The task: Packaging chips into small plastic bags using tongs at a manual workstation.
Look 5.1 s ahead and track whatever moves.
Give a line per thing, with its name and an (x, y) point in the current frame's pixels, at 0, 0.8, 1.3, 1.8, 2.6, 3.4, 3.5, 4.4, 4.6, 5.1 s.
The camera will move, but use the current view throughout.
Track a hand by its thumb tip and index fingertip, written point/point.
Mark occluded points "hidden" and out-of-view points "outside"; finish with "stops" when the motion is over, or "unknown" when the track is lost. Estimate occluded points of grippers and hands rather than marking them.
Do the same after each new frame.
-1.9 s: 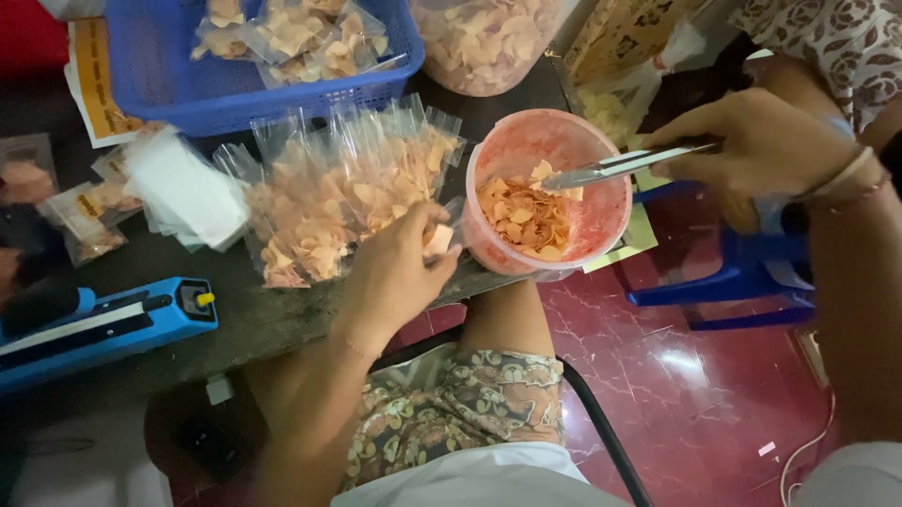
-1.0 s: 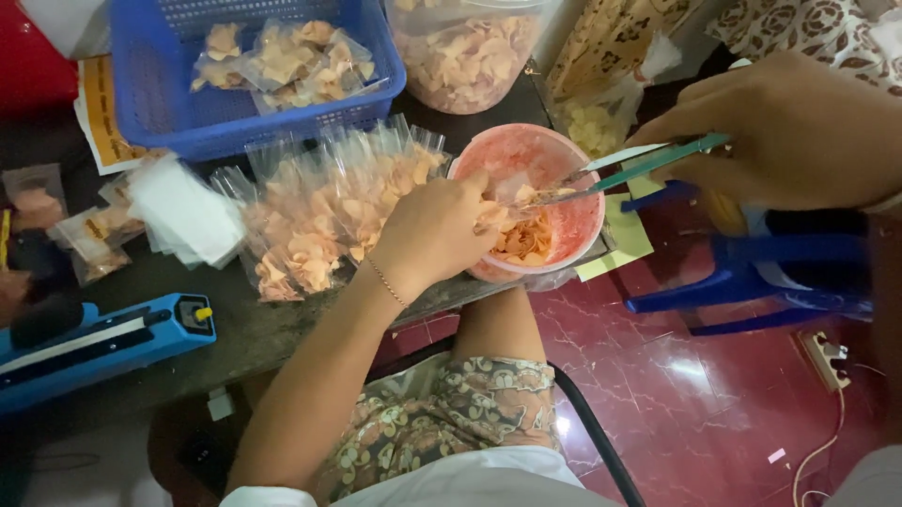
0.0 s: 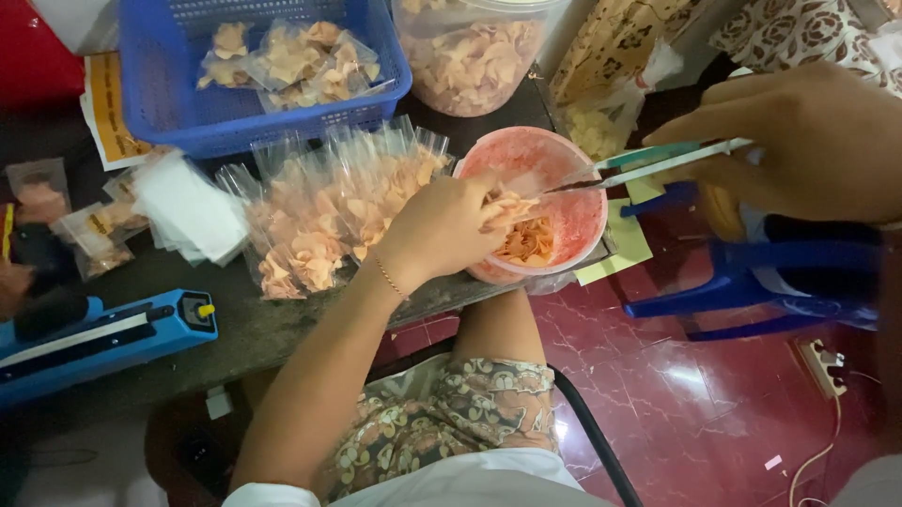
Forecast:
metal tongs: (641, 165) (630, 192) (603, 204) (604, 224) (605, 235) (596, 235) (597, 235) (598, 234) (596, 234) (612, 233)
small clear plastic bag: (513, 204) (347, 251) (343, 295) (336, 295) (318, 281) (323, 265) (324, 261) (323, 259) (323, 259) (338, 224)
pile of filled chip bags: (335, 207) (335, 207) (335, 207) (335, 207) (335, 207) (335, 207) (335, 207) (335, 207) (335, 207) (355, 190)
left hand: (500, 220)/(502, 197) (379, 245)/(369, 252) (371, 288)/(360, 281) (367, 301)/(344, 280) (345, 298)/(329, 276) (368, 282)/(326, 298) (368, 294)/(327, 301) (325, 368)/(255, 351) (383, 306)/(254, 307) (378, 239)/(266, 231)
right hand: (690, 165)/(646, 147) (656, 200)/(630, 161) (626, 217)/(605, 178) (617, 248)/(626, 217) (604, 271)/(620, 244) (597, 272)/(613, 244) (598, 273)/(614, 243) (600, 271)/(614, 242) (599, 273)/(615, 245) (612, 271)/(625, 245)

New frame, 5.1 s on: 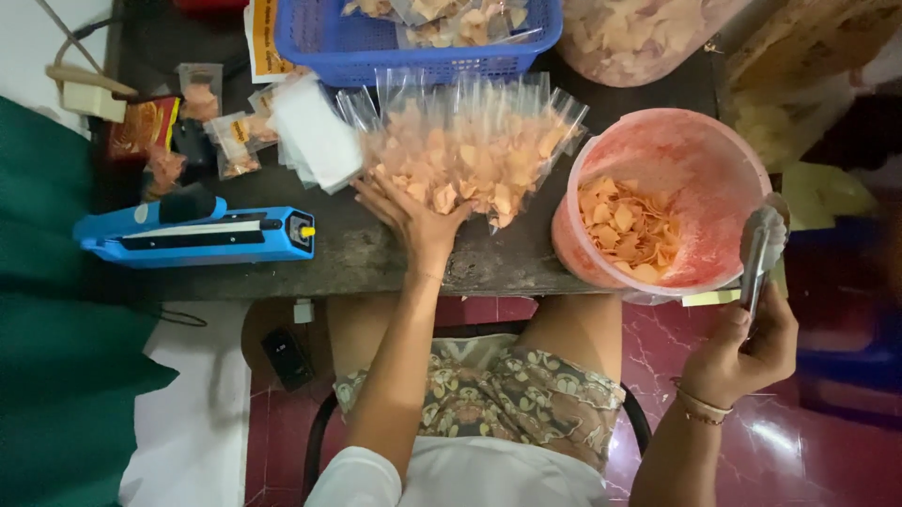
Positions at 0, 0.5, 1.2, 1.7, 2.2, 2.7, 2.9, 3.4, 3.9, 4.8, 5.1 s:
metal tongs: (758, 265) (749, 261) (753, 261) (752, 262) (745, 259) (751, 259) (752, 257) (751, 258) (749, 260) (697, 212) (684, 200)
small clear plastic bag: hidden hidden hidden (287, 108) (294, 106) (331, 129) (347, 184) (325, 208) (333, 217) (446, 273) (452, 268)
left hand: (475, 203)/(372, 172) (483, 220)/(365, 192) (282, 115)/(261, 118) (274, 132)/(266, 124) (257, 95)/(264, 90) (330, 148)/(319, 156) (343, 213)/(337, 197) (306, 224)/(306, 214) (329, 236)/(327, 233) (451, 282)/(420, 279) (454, 286)/(432, 282)
right hand: (744, 310)/(772, 284) (736, 306)/(762, 282) (742, 307)/(766, 281) (743, 308)/(764, 286) (733, 306)/(761, 281) (741, 304)/(766, 282) (742, 302)/(765, 278) (740, 306)/(765, 279) (739, 304)/(765, 280) (707, 222)/(710, 222) (711, 225)/(717, 226)

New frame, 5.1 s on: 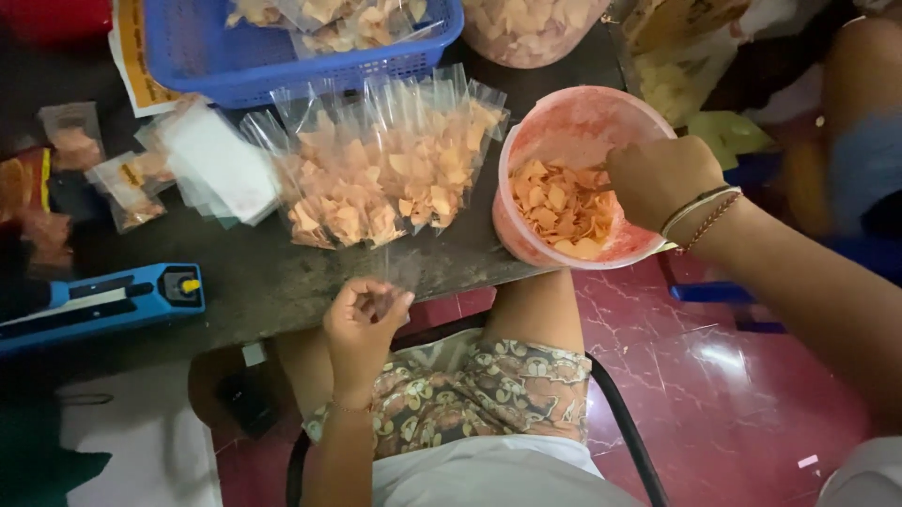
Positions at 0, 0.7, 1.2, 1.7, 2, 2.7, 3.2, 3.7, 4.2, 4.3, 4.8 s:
metal tongs: (609, 169) (607, 174) (605, 171) (599, 173) (593, 176) (604, 169) (690, 151) (708, 159) stops
small clear plastic bag: (400, 277) (418, 291) (423, 289) (424, 298) (423, 298) (426, 303) (477, 266) (515, 223) (529, 205) (530, 203) (540, 203)
left hand: (405, 296)/(381, 296) (411, 301)/(387, 308) (412, 301)/(405, 300) (410, 307)/(400, 299) (413, 306)/(404, 297) (417, 308)/(408, 305) (456, 277)/(444, 260) (487, 242)/(475, 224) (503, 227)/(495, 210) (503, 225)/(497, 210) (508, 228)/(508, 205)
right hand: (637, 190)/(642, 189) (626, 186)/(637, 175) (614, 182)/(631, 173) (615, 178)/(634, 179) (613, 182)/(620, 182) (596, 178)/(624, 170) (734, 153)/(731, 127) (771, 163)/(755, 131) (763, 161)/(742, 126) (759, 162)/(739, 124) (767, 155)/(740, 128)

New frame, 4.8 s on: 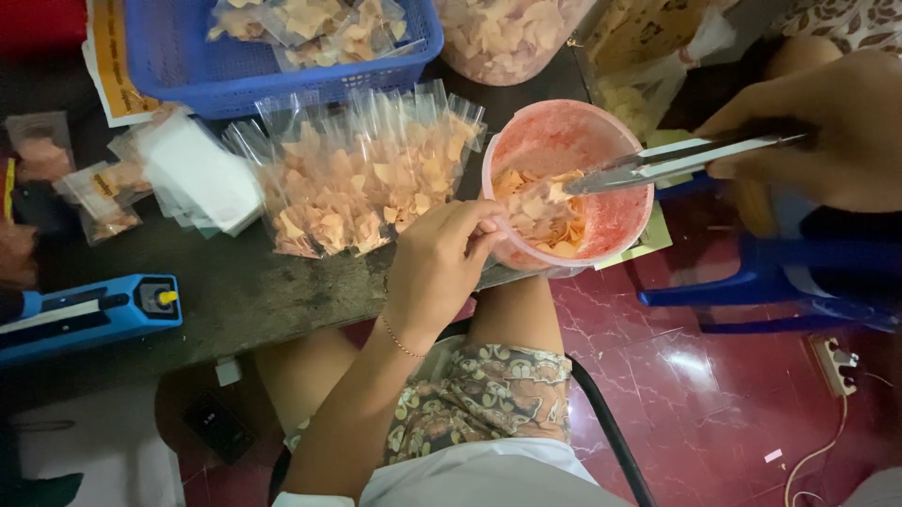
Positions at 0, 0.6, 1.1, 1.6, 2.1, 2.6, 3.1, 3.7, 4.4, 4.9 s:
metal tongs: (676, 161) (677, 158) (676, 158) (652, 163) (642, 156) (667, 135) (678, 129) (563, 174) stops
small clear plastic bag: (527, 207) (526, 199) (532, 199) (533, 190) (543, 182) (527, 176) (445, 220) (356, 315) (352, 314) (340, 321)
left hand: (498, 231)/(499, 209) (502, 222)/(502, 209) (510, 225)/(506, 206) (546, 208)/(548, 182) (552, 205)/(552, 166) (521, 201)/(509, 155) (468, 223)/(442, 178) (384, 319)/(358, 290) (381, 322)/(352, 290) (367, 326)/(342, 294)
right hand: (725, 161)/(701, 138) (722, 160)/(705, 145) (717, 165)/(705, 146) (686, 171)/(672, 147) (683, 164)/(666, 144) (713, 152)/(702, 121) (729, 140)/(708, 108) (576, 177)/(575, 180) (571, 179)/(577, 187) (587, 176)/(579, 171)

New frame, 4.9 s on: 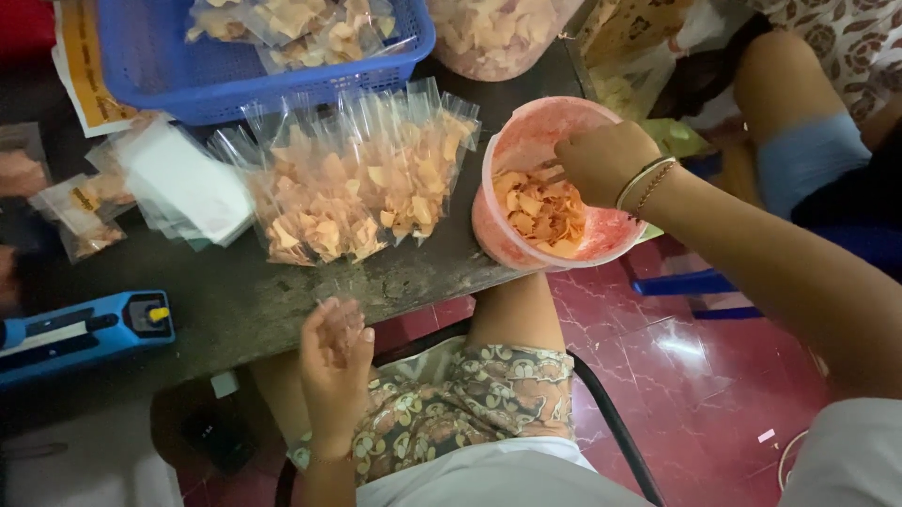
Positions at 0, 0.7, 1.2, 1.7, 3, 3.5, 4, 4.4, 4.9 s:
metal tongs: (557, 170) (555, 173) (567, 164) (558, 177) (543, 181) (542, 182) (540, 183) (560, 171) (606, 126)
small clear plastic bag: (340, 330) (339, 320) (337, 324) (340, 323) (334, 329) (341, 321) (336, 327) (333, 330) (427, 268)
left hand: (368, 334)/(340, 302) (367, 328)/(339, 300) (365, 333)/(338, 304) (363, 330)/(338, 305) (357, 331)/(330, 308) (363, 328)/(338, 300) (356, 327)/(338, 297) (342, 323)/(336, 290) (458, 275)/(449, 233)
right hand: (584, 171)/(575, 166) (561, 179)/(559, 167) (582, 169)/(586, 161) (574, 170)/(584, 173) (539, 184)/(564, 187) (541, 172)/(566, 189) (542, 177)/(568, 189) (538, 173)/(586, 173) (630, 130)/(636, 118)

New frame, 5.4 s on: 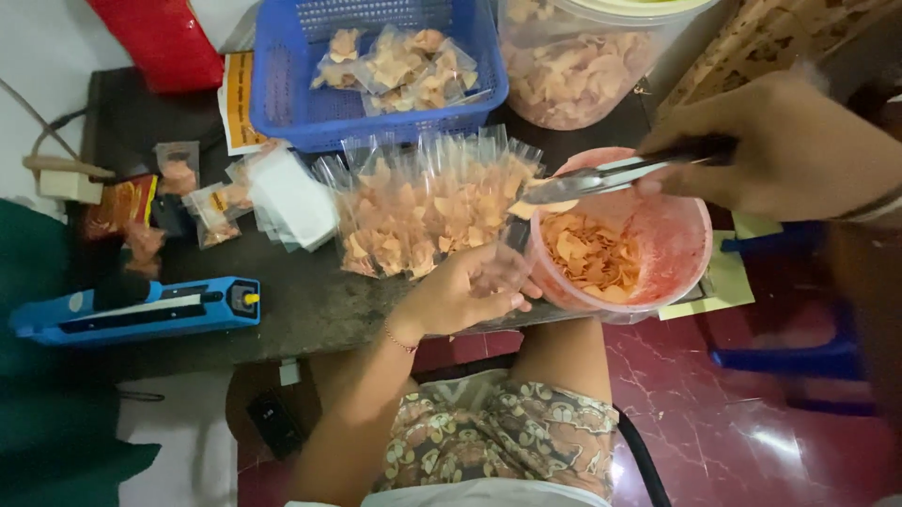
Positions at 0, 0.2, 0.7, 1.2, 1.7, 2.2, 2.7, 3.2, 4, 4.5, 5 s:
metal tongs: (620, 173) (609, 182) (628, 187) (720, 152) (746, 145) (720, 144) (719, 129) (751, 139) (766, 219) (786, 244) (591, 239)
small clear plastic bag: (503, 268) (499, 265) (513, 249) (579, 206) (615, 192) (636, 188) (626, 183) (469, 181) (378, 357) (366, 349) (380, 358)
pink plastic bucket: (617, 232) (617, 232) (617, 232) (617, 232) (617, 232) (617, 232) (617, 232) (617, 232) (613, 234) (575, 237) (575, 237)
left hand: (522, 302)/(531, 276) (521, 299)/(526, 272) (529, 282)/(541, 259) (582, 238)/(596, 230) (618, 226)/(625, 213) (647, 220)/(673, 204) (636, 216)/(666, 200) (489, 182)/(490, 155) (391, 346)/(389, 324) (392, 345)/(379, 326) (405, 351)/(392, 336)
right hand: (653, 191)/(647, 151) (644, 192)/(628, 161) (655, 199)/(647, 180) (749, 162)/(732, 133) (775, 155)/(771, 140) (750, 142)/(759, 126) (748, 144)/(767, 106) (777, 165)/(762, 161) (768, 251)/(741, 261) (772, 259)/(751, 248) (576, 255)/(618, 240)

